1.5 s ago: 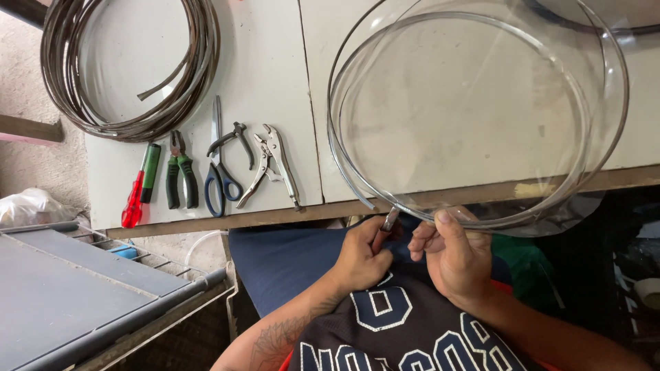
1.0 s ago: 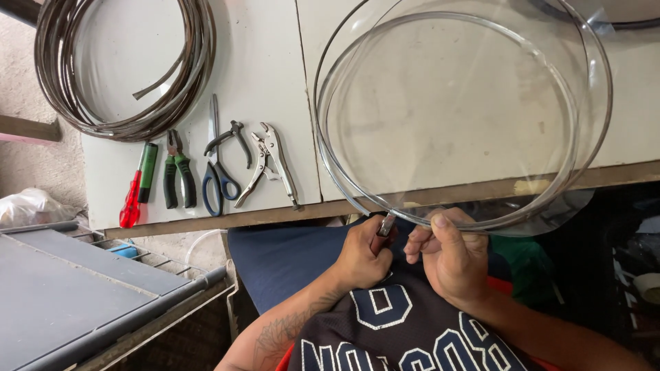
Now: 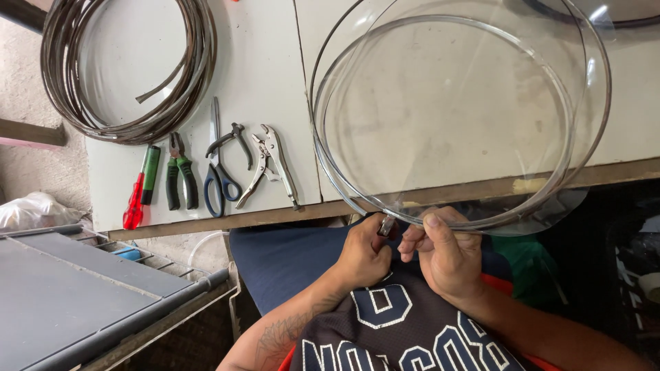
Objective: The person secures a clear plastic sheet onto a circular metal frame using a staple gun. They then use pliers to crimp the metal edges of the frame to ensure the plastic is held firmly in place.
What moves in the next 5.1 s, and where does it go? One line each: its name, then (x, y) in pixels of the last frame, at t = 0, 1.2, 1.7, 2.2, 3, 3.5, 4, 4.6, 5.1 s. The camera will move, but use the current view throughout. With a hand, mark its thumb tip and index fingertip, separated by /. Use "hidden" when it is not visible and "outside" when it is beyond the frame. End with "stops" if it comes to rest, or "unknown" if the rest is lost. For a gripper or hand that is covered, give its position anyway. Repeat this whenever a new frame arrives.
circular metal frame with clear plastic sheet: (452, 110) (440, 101) (441, 97) (436, 104) (437, 104) (433, 106) (440, 89) (439, 85) (433, 94)
maroon-handled pliers: (383, 232) (363, 225) (363, 224) (360, 227) (364, 225) (364, 225) (313, 229) (249, 168) (249, 148)
left hand: (378, 248)/(391, 232) (362, 254)/(368, 248) (360, 258)/(367, 252) (360, 247)/(361, 241) (362, 245)/(364, 240) (364, 245)/(371, 238) (319, 261)/(325, 252) (262, 206)/(249, 179) (275, 178)/(259, 160)
right hand: (431, 219)/(421, 232) (402, 203)/(395, 215) (403, 201)/(395, 214) (409, 211)/(399, 221) (408, 209)/(400, 219) (407, 208)/(397, 219) (406, 195)/(394, 207) (404, 194)/(394, 205) (407, 209)/(401, 210)

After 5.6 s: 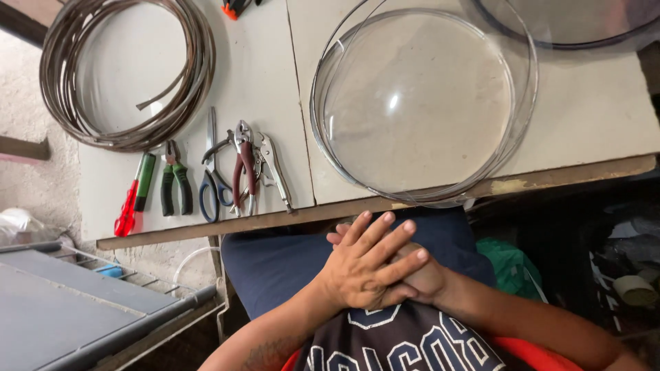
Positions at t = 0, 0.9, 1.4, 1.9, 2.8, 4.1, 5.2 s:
circular metal frame with clear plastic sheet: (418, 103) (418, 103) (418, 103) (418, 103) (417, 104) (370, 99) (366, 109)
left hand: (407, 298)/(424, 256) (381, 281)/(382, 232) (349, 213)/(343, 200) (326, 169)/(321, 149) (348, 44)/(328, 22) (269, 111)/(257, 82) (278, 134)/(271, 124)
right hand: (387, 230)/(350, 241) (369, 286)/(333, 267) (410, 226)/(402, 222) (473, 201)/(475, 201) (517, 93)/(548, 70) (468, 74)/(477, 54) (446, 78)/(458, 68)

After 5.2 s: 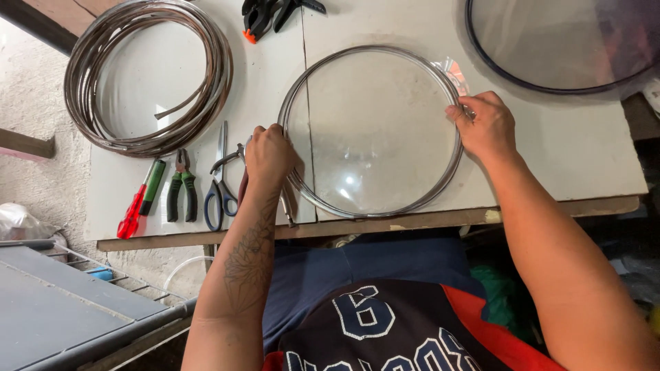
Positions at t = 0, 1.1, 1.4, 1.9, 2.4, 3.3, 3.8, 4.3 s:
circular metal frame with clear plastic sheet: (371, 132) (375, 124) (376, 128) (385, 128) stops
left hand: (286, 150)/(281, 139) (290, 136)/(279, 134) (290, 139)/(276, 123) (291, 124)/(282, 129) (280, 132)/(285, 131) (283, 139)/(285, 137) stops
right hand: (448, 109)/(459, 101) (450, 91)/(460, 91) (456, 94)/(459, 90) (463, 100)/(475, 92) (467, 98)/(477, 93) (467, 89)/(470, 92) (461, 85)/(467, 74) (433, 49)/(447, 65)

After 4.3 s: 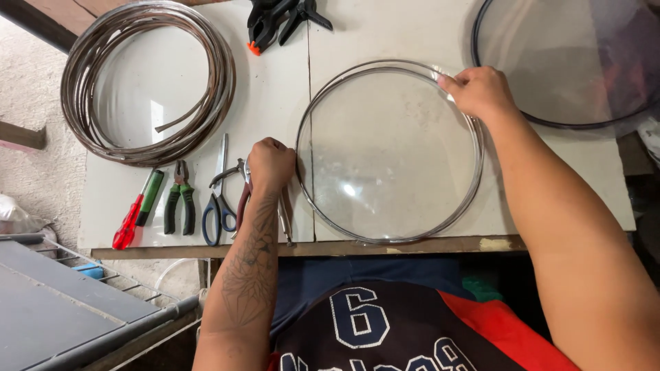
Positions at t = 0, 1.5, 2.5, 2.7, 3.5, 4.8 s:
circular metal frame with clear plastic sheet: (390, 153) (398, 167) (395, 157) stops
left hand: (283, 156)/(285, 156) (295, 159)/(292, 161) (291, 156)/(287, 155) (290, 150)/(286, 150) (293, 142)/(289, 141) (287, 141)/(288, 145)
right hand: (439, 78)/(452, 92) (437, 91)/(441, 91) (436, 85)/(442, 81) (436, 83)/(442, 79) (432, 80)/(434, 79) (431, 80)/(435, 77)

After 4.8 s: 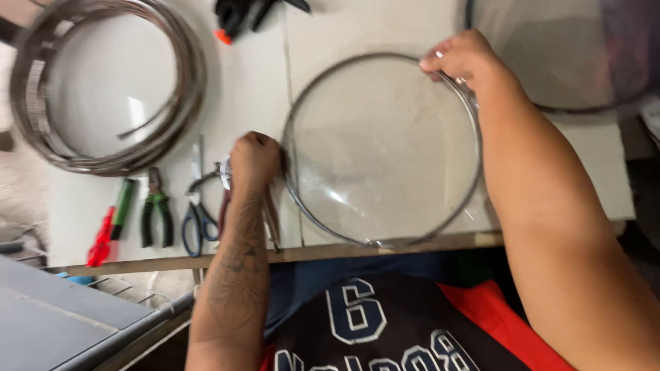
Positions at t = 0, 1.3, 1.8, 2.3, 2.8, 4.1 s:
black spring clamp with orange tips: hidden outside outside (337, 268) (356, 311) (412, 170)
left hand: (267, 143)/(269, 145) (230, 16)/(214, 15) outside (310, 233)/(322, 236) (310, 289)/(329, 287) (342, 191)/(382, 134)

